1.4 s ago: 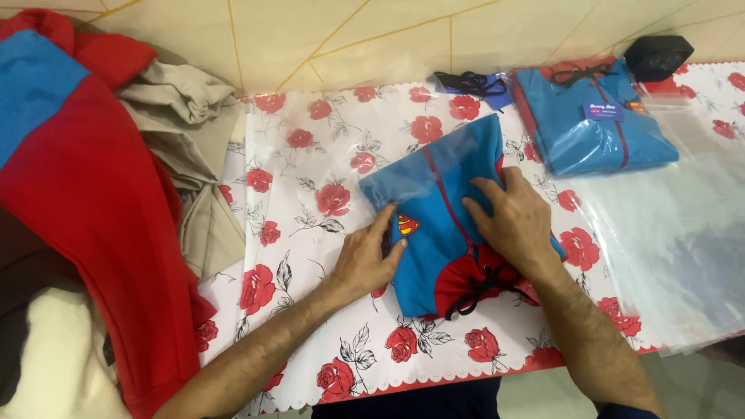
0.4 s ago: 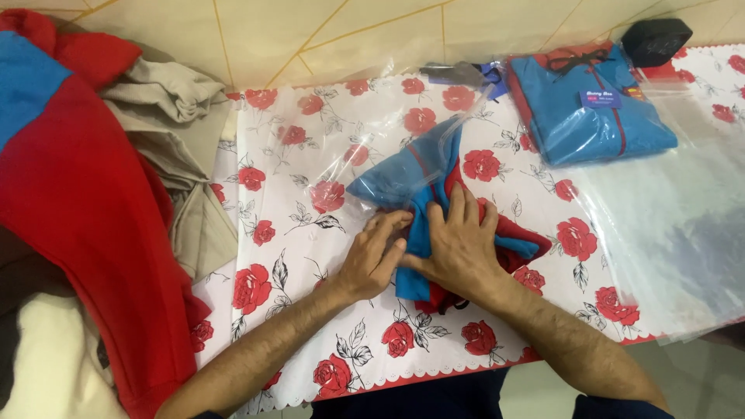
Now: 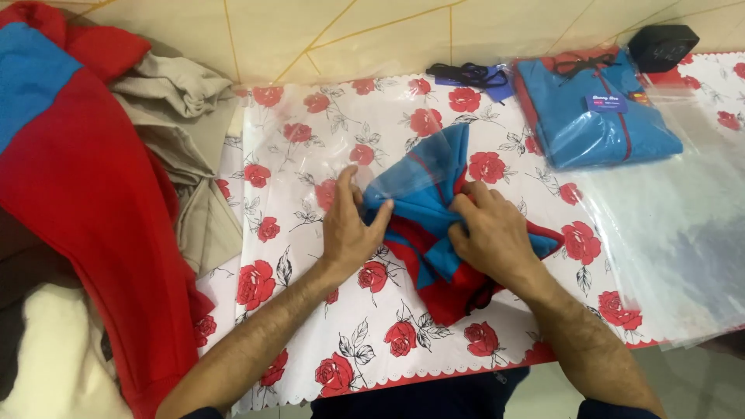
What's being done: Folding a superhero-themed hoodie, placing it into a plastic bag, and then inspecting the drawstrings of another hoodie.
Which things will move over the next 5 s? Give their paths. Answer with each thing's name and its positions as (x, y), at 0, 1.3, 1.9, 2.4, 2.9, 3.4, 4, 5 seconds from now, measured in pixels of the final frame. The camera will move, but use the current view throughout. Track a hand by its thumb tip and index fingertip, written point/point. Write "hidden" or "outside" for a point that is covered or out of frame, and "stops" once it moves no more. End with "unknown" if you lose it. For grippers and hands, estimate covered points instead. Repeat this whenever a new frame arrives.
folded blue and red superhero hoodie: (448, 221) (449, 212) (442, 254) (450, 226) (448, 228) (444, 230) (459, 212) (428, 209)
clear plastic bag: (372, 137) (357, 134) (382, 134) (384, 141) (381, 152) (377, 155) (389, 157) (380, 160)
left hand: (388, 205)/(355, 166) (339, 167)/(337, 168) (375, 191)/(380, 189) (401, 225)/(399, 224) (411, 230)/(411, 232) (423, 238)/(420, 240) (412, 235)/(425, 205) (434, 250)/(454, 221)
right hand: (458, 225)/(456, 215) (453, 234)/(462, 211) (471, 259)/(453, 247) (452, 249)/(461, 230) (448, 250)/(463, 236) (441, 250)/(451, 236) (416, 287)/(421, 220) (424, 262)/(418, 210)

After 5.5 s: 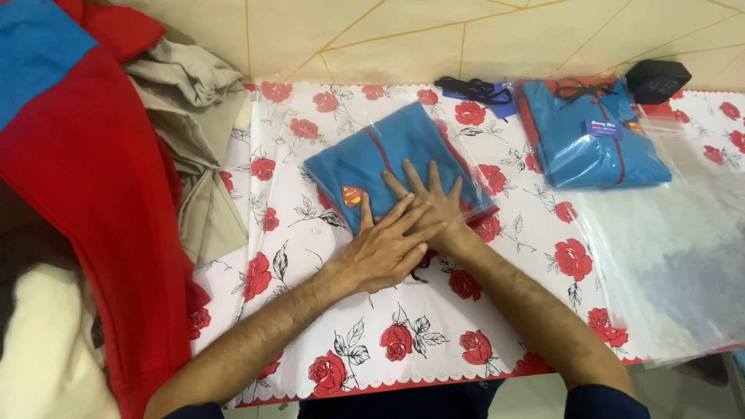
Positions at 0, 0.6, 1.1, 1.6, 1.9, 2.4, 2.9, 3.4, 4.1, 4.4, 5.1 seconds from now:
folded blue and red superhero hoodie: (398, 177) (388, 165) (414, 200) (380, 144) stops
clear plastic bag: (378, 163) (378, 160) (401, 189) (394, 180) (395, 177) (401, 180) (398, 169) (397, 181) (389, 177) stops
left hand: (424, 247)/(446, 224) (394, 210)/(390, 178) (428, 240)/(415, 203) (421, 245)/(413, 207) (417, 244)/(409, 208) (360, 185)/(352, 165) (335, 165)/(326, 142) (363, 96)/(344, 74) (360, 95)/(349, 79) (378, 168)/(359, 134) (378, 208)/(368, 167)
right hand: (388, 209)/(388, 171) (409, 207)/(419, 170) (424, 268)/(435, 209) (400, 197)/(401, 144) (390, 184)/(400, 134) (478, 313)/(458, 283) (449, 154)/(445, 124) (427, 104)/(438, 86) (401, 103)/(415, 85) (399, 162)/(405, 132) (401, 208)/(405, 166)

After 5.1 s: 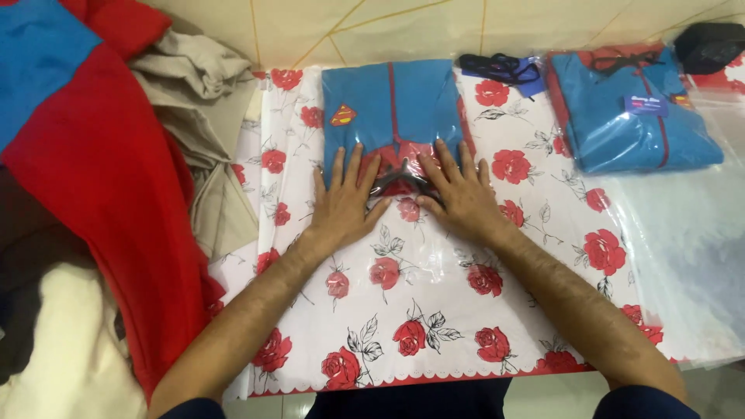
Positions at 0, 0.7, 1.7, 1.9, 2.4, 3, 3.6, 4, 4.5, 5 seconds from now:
blue brand tag card: hidden (530, 85) (445, 226) (445, 235) (430, 231) (436, 240) (426, 236) (433, 237) (429, 227) (430, 225)
left hand: (390, 201)/(379, 157) (369, 155)/(361, 132) (427, 238)/(426, 238) (425, 241)/(431, 241) (415, 225)/(418, 234) (424, 233)/(424, 247) (410, 225)/(414, 230) (426, 237)/(425, 231) (412, 224)/(416, 227) (412, 224)/(415, 224)
right hand: (414, 200)/(418, 155) (514, 103)/(529, 102) (420, 224)/(427, 220) (418, 231)/(425, 232) (442, 221)/(441, 228) (424, 242)/(427, 241) (442, 231)/(440, 233) (435, 241)/(434, 239) (444, 230)/(444, 232) (437, 236)/(440, 241)

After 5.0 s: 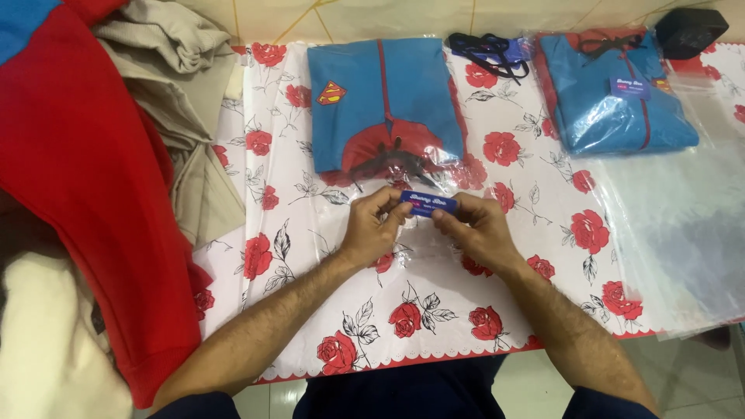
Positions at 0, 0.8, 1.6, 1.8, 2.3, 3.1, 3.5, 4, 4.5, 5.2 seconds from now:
blue brand tag card: (427, 205) (455, 199) hidden hidden hidden (387, 82) stops
left hand: (408, 204)/(411, 204) (413, 233)/(414, 234) (467, 197)/(468, 188) (485, 208)/(483, 197) (476, 215)/(474, 205) (449, 244)/(451, 228) (371, 73)/(350, 56) (381, 62)/(359, 46) (371, 60)/(351, 49) (367, 61)/(339, 49)
right hand: (433, 216)/(436, 221) (449, 239)/(449, 201) (413, 193)/(417, 181) (393, 157)/(387, 130) (350, 101)/(380, 77) (438, 260)/(428, 224) (490, 75)/(485, 63) (393, 53)/(409, 42) (403, 55)/(420, 40) (403, 59)/(420, 50)

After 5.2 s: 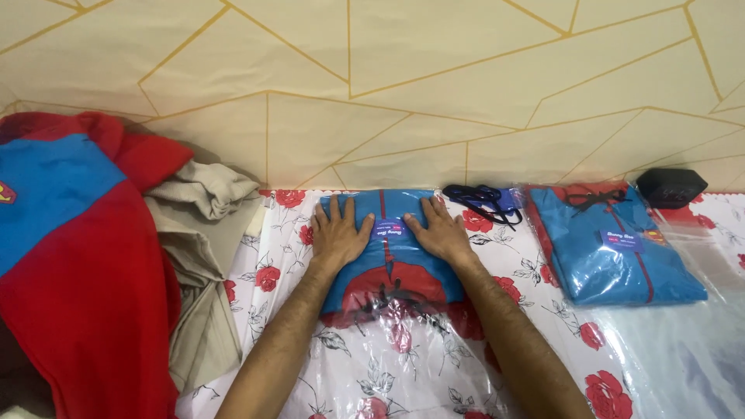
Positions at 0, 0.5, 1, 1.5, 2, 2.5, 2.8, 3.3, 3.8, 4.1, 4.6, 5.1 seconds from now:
folded blue and red superhero hoodie: (388, 254) (388, 254) (388, 254) (388, 254) (388, 254) (388, 254) (387, 260) (388, 268) (423, 333) (421, 345) (418, 351) (415, 353)
clear plastic bag: (393, 297) (393, 297) (393, 297) (393, 297) (393, 297) (392, 293) (392, 298) (391, 292) (423, 324) (421, 333) (418, 332) (414, 321)
left hand: (372, 214)/(350, 200) (374, 214)/(349, 201) (382, 259)/(360, 231) (390, 297)/(367, 260) (353, 315)/(324, 276) (314, 327)/(305, 298) (320, 343)/(312, 304) (296, 313)/(300, 296) (288, 269)/(261, 236) (321, 255)/(318, 234) (310, 263)/(318, 248) (323, 253)/(324, 249)
right hand: (405, 212)/(422, 201) (398, 207)/(412, 193) (412, 247)/(423, 225) (416, 281)/(430, 246) (443, 292)/(465, 254) (477, 313)/(479, 309) (475, 324)/(481, 320) (489, 300)/(494, 296) (570, 235)/(569, 241) (497, 245)/(497, 247) (485, 265)/(488, 240) (474, 249)/(476, 243)

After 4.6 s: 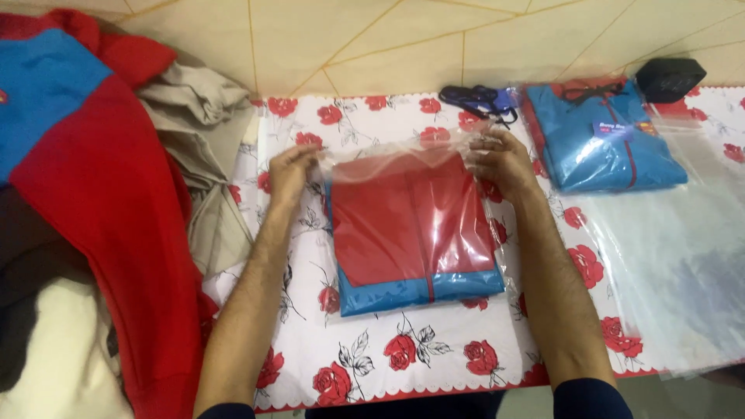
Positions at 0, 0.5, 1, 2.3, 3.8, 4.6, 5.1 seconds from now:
clear plastic bag: (416, 219) (412, 212) (415, 218) (416, 230) (407, 231) stops
left hand: (311, 161)/(317, 146) (323, 151)/(323, 147) (322, 152)/(325, 145) (365, 170)/(355, 146) (398, 173)/(392, 155) (399, 173)/(394, 158) (399, 176)/(395, 148)
right hand: (479, 155)/(482, 131) (469, 144)/(470, 138) (469, 141)/(475, 132) (492, 132)/(483, 123) (407, 170)/(412, 154) stops

